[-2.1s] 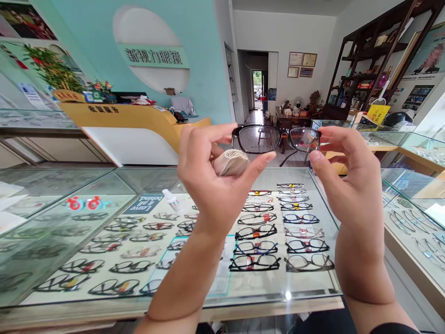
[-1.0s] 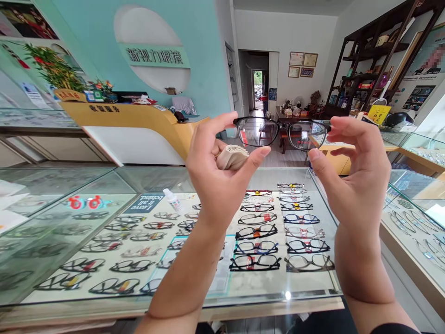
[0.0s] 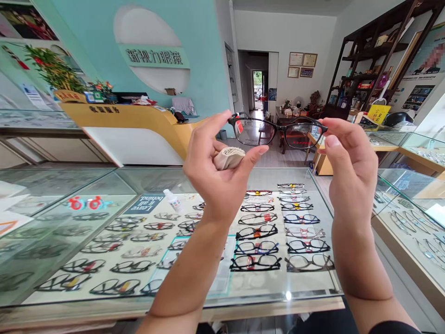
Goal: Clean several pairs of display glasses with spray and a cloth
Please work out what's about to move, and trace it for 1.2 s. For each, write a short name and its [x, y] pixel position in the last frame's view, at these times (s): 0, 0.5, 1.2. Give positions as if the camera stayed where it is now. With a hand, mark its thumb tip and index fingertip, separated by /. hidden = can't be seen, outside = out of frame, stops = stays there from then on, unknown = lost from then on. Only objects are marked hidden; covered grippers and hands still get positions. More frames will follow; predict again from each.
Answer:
black-framed glasses: [277, 132] [283, 133] [285, 137]
left hand: [267, 151]/[232, 113] [271, 152]/[236, 117] [274, 156]/[241, 113]
right hand: [326, 138]/[320, 126] [341, 133]/[322, 128] [342, 134]/[321, 129]

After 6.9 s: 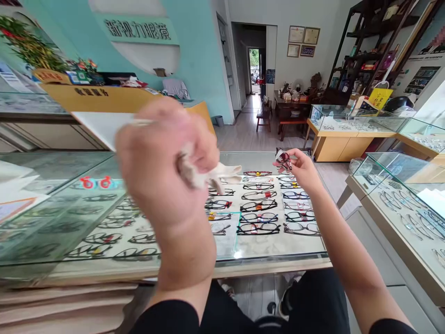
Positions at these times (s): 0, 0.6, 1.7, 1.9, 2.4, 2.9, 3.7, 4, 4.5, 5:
dark red-framed glasses: [283, 161] [279, 169] [280, 174] [283, 174] [284, 174] [285, 170] [285, 174] [286, 172] [287, 172] [290, 170]
beige cleaning cloth: [207, 174] [255, 186] [263, 186] [260, 187] [254, 190] [254, 187] [250, 185] [248, 184] [253, 185] [259, 178]
left hand: [168, 107]/[156, 160] [266, 167]/[263, 176] [281, 177]/[271, 182] [275, 175]/[267, 180] [253, 166]/[246, 177] [248, 166]/[261, 156] [243, 164]/[254, 149] [239, 162]/[249, 154] [244, 164]/[255, 158] [268, 173]/[273, 164]
right hand: [280, 161]/[285, 159] [286, 173]/[278, 173] [281, 176]/[283, 182] [284, 175]/[287, 180] [289, 180]/[292, 185] [288, 171]/[291, 177] [285, 175]/[288, 179] [286, 171]/[291, 176] [289, 170]/[291, 176] [292, 167]/[291, 173]

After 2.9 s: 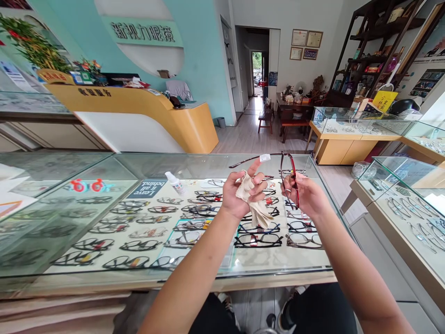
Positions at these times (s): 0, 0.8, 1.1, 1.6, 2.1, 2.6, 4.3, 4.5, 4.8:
dark red-framed glasses: [288, 176] [287, 180] [289, 179] [290, 179] [293, 176] [317, 162] [323, 162] stops
beige cleaning cloth: [252, 198] [249, 195] [247, 194] [251, 195] [259, 187] [261, 184] [257, 207] stops
left hand: [247, 171]/[261, 160] [242, 169]/[255, 153] [238, 167]/[249, 158] [243, 169]/[255, 163] [269, 179]/[274, 169] [270, 180]/[272, 178] [198, 168]/[185, 169] [201, 169]/[190, 169] [202, 170]/[189, 170]
right hand: [292, 178]/[295, 184] [288, 182]/[291, 186] [289, 178]/[294, 183] [292, 177]/[294, 183] [296, 173]/[294, 179] [320, 160]/[320, 166] [328, 162]/[324, 166] stops

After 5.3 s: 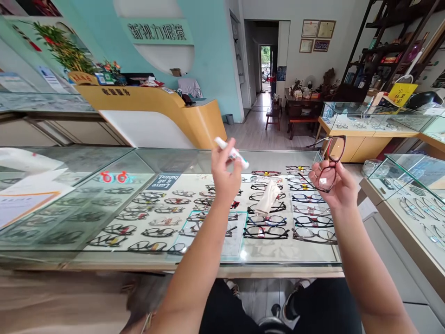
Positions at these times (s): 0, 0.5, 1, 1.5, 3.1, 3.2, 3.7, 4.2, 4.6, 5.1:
dark red-framed glasses: [331, 162] [310, 167] [291, 172] [282, 181] [294, 172] stops
beige cleaning cloth: [268, 198] [268, 198] [268, 198] [268, 198] [268, 198] [268, 198] [268, 198] [268, 198] [270, 195] [276, 180]
small white spray bottle: [232, 152] [275, 172] [267, 179] [266, 178] hidden [197, 166] [199, 172] [200, 175] [202, 178] [202, 178]
left hand: [238, 157]/[233, 139] [276, 174]/[274, 157] [256, 158]/[268, 183] [273, 171]/[270, 182] unknown
right hand: [336, 162]/[333, 163] [308, 170]/[311, 172] [292, 186]/[292, 181] [284, 194]/[285, 189] [296, 181]/[298, 176] stops

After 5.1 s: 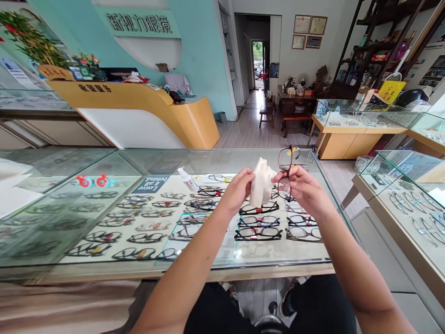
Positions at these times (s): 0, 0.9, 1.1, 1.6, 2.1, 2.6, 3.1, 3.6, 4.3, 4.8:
beige cleaning cloth: [261, 183] [271, 187] [271, 188] [269, 186] [276, 194] [274, 198] [273, 199] [273, 201] [273, 203] [261, 193]
left hand: [256, 175]/[251, 180] [272, 186]/[264, 186] [274, 185]/[264, 179] [269, 176]/[267, 170] [275, 184]/[277, 177] [273, 179]/[271, 182] [275, 181]/[271, 182] [280, 191]/[272, 178] [273, 179]/[277, 180] [274, 183]/[266, 174]

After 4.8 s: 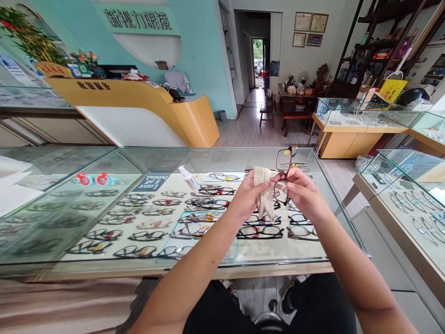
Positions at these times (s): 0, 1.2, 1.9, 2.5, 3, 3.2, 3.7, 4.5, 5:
dark red-framed glasses: [283, 175] [294, 171] [303, 168] [300, 172] [295, 175] [295, 177] [291, 178] [300, 172] [298, 172]
beige cleaning cloth: [264, 191] [270, 188] [278, 184] [282, 188] [275, 190] [273, 193] [275, 197] [282, 190] [276, 190]
left hand: [275, 181]/[267, 173] [257, 167]/[259, 172] [269, 178]/[261, 169] [274, 184]/[267, 187] [269, 177]/[259, 185] [269, 177]/[258, 185] [273, 180]/[262, 186] [280, 187]/[274, 179] [266, 172]/[263, 181]
right hand: [286, 182]/[286, 179] [296, 178]/[297, 177] [305, 172]/[305, 171] [303, 180]/[302, 177] [298, 182]/[298, 180] [298, 184]/[297, 182] [296, 186]/[296, 185] [303, 177]/[302, 177] [302, 178]/[302, 177]

